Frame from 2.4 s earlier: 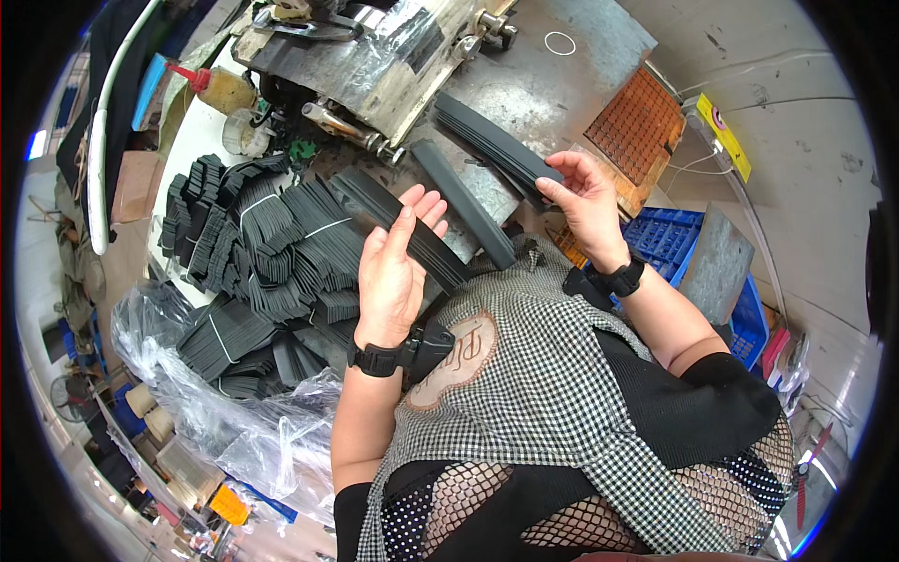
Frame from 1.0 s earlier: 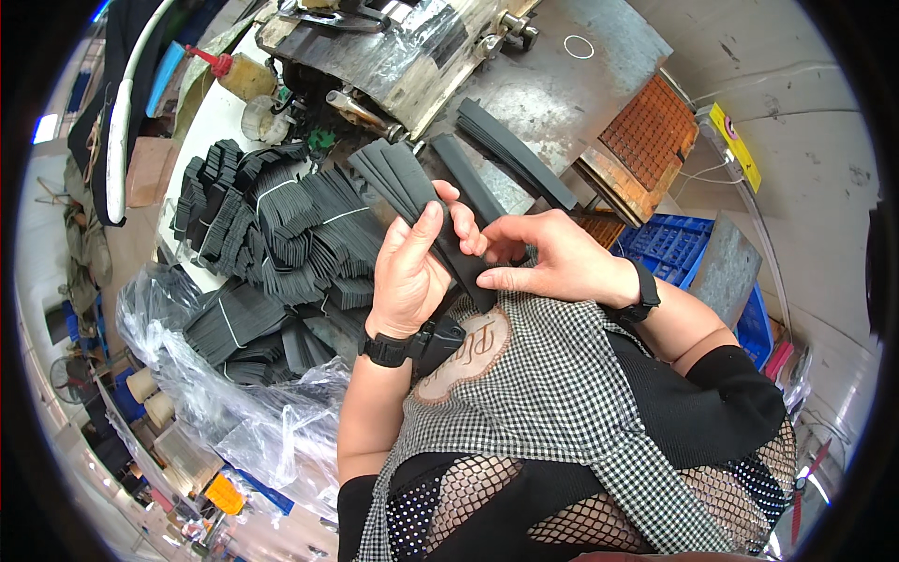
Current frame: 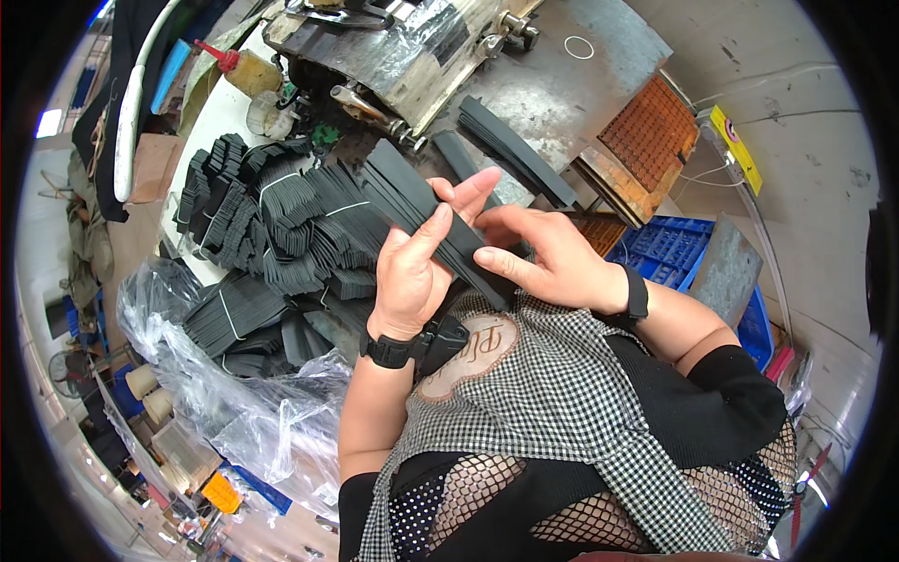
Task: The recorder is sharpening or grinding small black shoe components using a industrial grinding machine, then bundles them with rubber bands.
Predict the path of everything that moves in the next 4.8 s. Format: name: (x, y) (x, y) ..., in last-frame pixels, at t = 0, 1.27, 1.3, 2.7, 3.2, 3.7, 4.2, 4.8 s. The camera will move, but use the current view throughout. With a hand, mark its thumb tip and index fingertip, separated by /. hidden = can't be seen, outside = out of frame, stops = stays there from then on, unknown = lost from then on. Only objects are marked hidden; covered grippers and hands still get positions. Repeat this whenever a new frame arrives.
stack of black strips: (518, 150) (518, 150) (518, 150) (518, 150) (532, 150) (520, 147) (536, 103) (441, 168)
stack of black strips: (433, 225) (479, 121) (479, 121) (479, 121) hidden hidden hidden hidden
left hand: (441, 205)/(453, 191) (489, 199)/(463, 191) (489, 199)/(463, 192) (533, 164)/(528, 141) (530, 164)/(524, 144) (529, 178)/(520, 141) (507, 167)/(503, 144) (475, 149)/(486, 148)
right hand: (479, 262)/(487, 236) (501, 203)/(481, 148) (494, 212)/(472, 157) (522, 212)/(516, 196) (534, 205)/(546, 150) (538, 201)/(531, 153) (573, 173)/(557, 128) (522, 193)/(484, 195)

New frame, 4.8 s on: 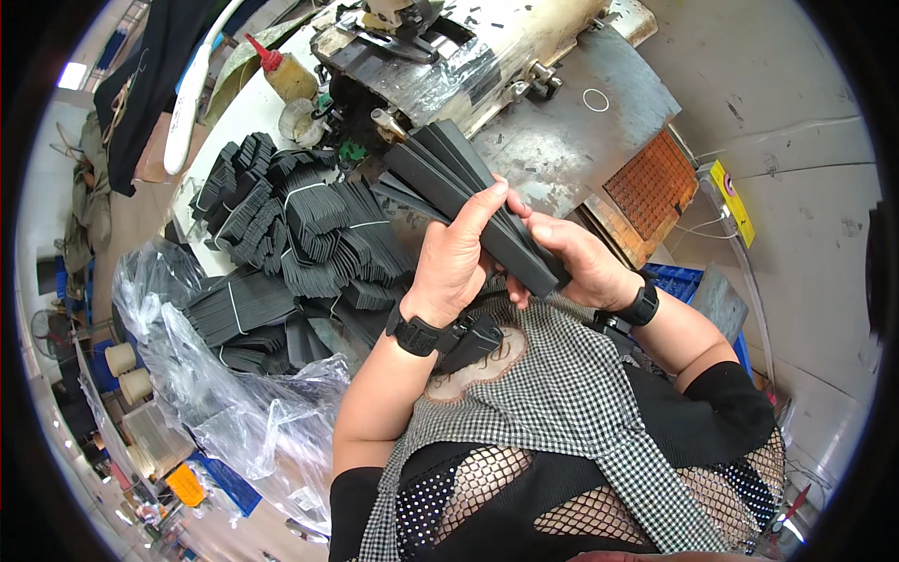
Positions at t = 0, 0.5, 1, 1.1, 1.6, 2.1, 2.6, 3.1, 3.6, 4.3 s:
stack of black strips: (475, 204) (466, 215) (463, 214) (466, 209) (470, 212) (485, 224) (539, 260) (542, 258) (466, 192) (463, 207)
left hand: (499, 189)/(508, 189) (494, 201)/(500, 193) (490, 212)/(493, 199) (502, 214)/(500, 205) (503, 225)/(509, 181) (513, 226)/(522, 186) (556, 271)/(576, 240) (562, 238)/(576, 230) (481, 162)/(503, 143) (478, 181)/(444, 107)
right hand: (535, 233)/(499, 231) (509, 247)/(486, 228) (510, 250)/(474, 249) (492, 295)/(475, 258) (490, 311)/(488, 298) (506, 315)/(483, 297) (509, 238)/(460, 182) (489, 229)/(448, 191) (500, 277)/(481, 252) (495, 289)/(498, 295)

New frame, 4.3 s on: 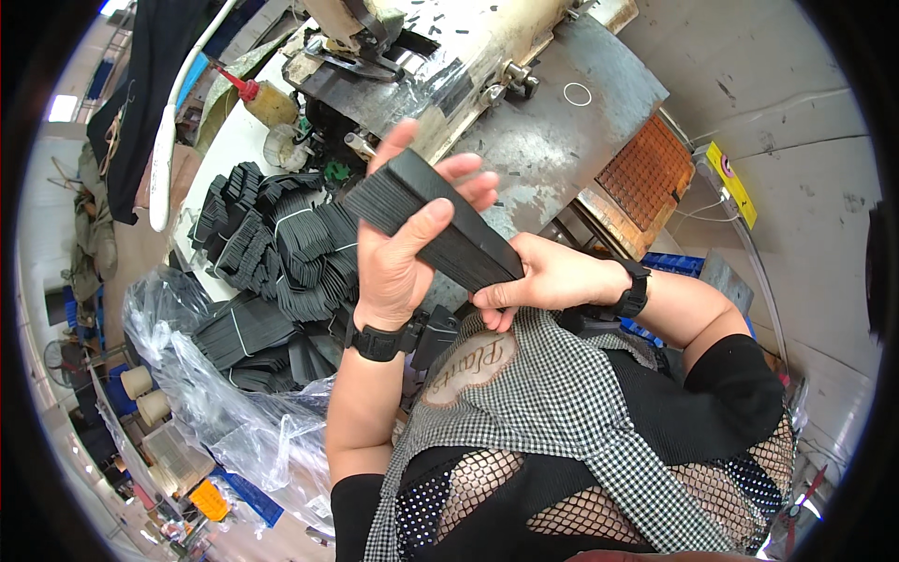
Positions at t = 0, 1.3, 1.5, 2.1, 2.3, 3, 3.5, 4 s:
stack of black strips: (435, 225) (432, 228) (441, 223) (432, 241) (426, 250) (427, 229) (406, 232) (409, 238)
black bundle with buckled straps: hidden hidden hidden hidden hidden (209, 486) (209, 486) (216, 466)
left hand: (444, 201)/(409, 126) (395, 185)/(365, 142) (412, 175)/(380, 132) (402, 209)/(369, 165) (394, 233)/(351, 186) (258, 455)/(246, 487) (255, 435)/(242, 442) (235, 400)/(223, 406)
right hand: (479, 301)/(483, 306) (500, 305)/(487, 301) (513, 302)/(489, 287) (493, 293)/(501, 294) (491, 296)/(501, 293) (487, 285)/(501, 283) (467, 284)/(477, 279) (466, 292)/(477, 290)

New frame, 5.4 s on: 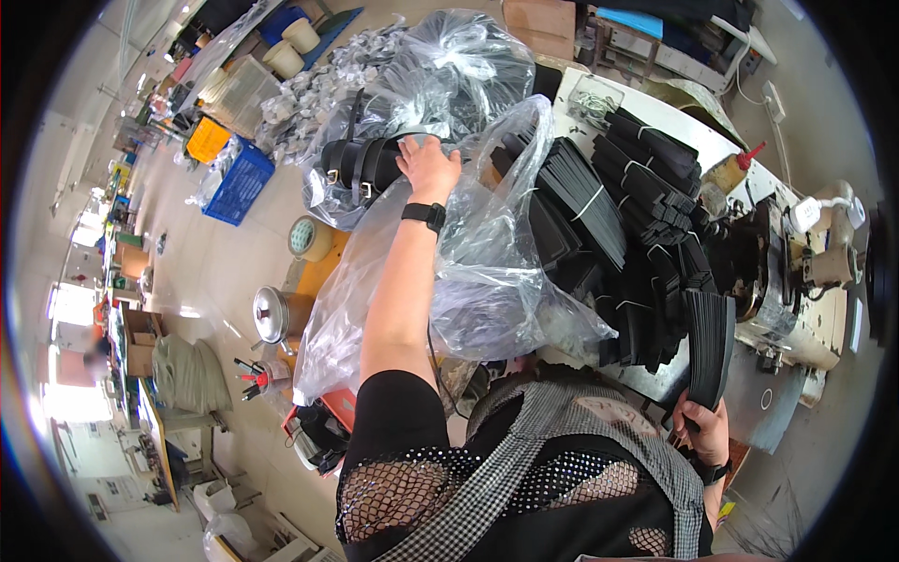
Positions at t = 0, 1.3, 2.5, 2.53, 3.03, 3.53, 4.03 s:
stack of black strips: (708, 351) (763, 363) (752, 358) (752, 358) (754, 358) (764, 356) (762, 355)
black bundle with buckled straps: (368, 163) (734, 288) hidden hidden hidden hidden hidden
left hand: (457, 157)/(434, 144) (770, 344)/(787, 342) (751, 325)/(772, 329) (751, 325)/(771, 329) (754, 327)/(770, 323) stops
right hand: (688, 406)/(683, 407) (737, 398)/(731, 404) (731, 388)/(725, 396) (731, 388)/(725, 396) (737, 390)/(729, 397) (748, 389)/(740, 396) (747, 387)/(740, 394)

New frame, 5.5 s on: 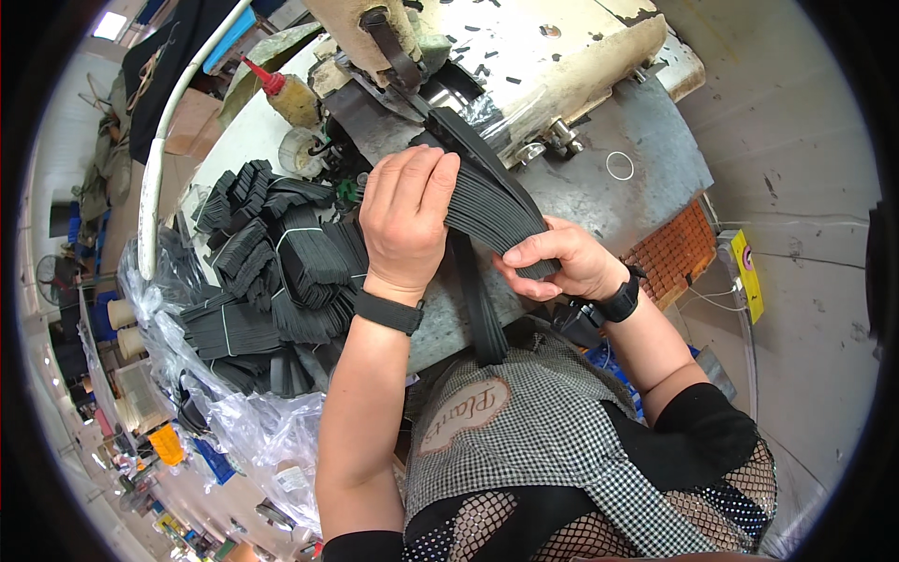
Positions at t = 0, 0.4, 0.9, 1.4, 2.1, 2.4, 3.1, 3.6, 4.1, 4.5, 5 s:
stack of black strips: (487, 200) (488, 197) (488, 194) (486, 197) (486, 193) (489, 196) (493, 196) (502, 190) (500, 185) (497, 185) (507, 185)
left hand: (437, 186)/(452, 156) (436, 184)/(448, 158) (426, 188)/(450, 156) (430, 188)/(445, 161) (419, 190)/(446, 155) (421, 189)/(446, 157) (425, 190)/(444, 162) (415, 192)/(445, 154) stops

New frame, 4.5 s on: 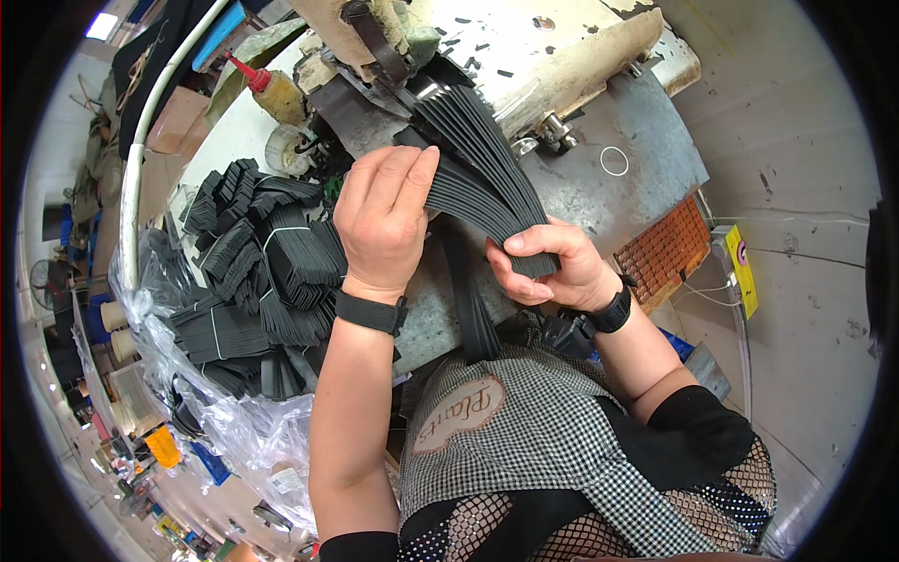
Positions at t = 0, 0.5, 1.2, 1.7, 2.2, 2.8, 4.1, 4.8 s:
stack of black strips: (487, 183) (498, 182) (495, 175) (494, 178) (499, 181) (514, 179) (513, 174) (509, 169)

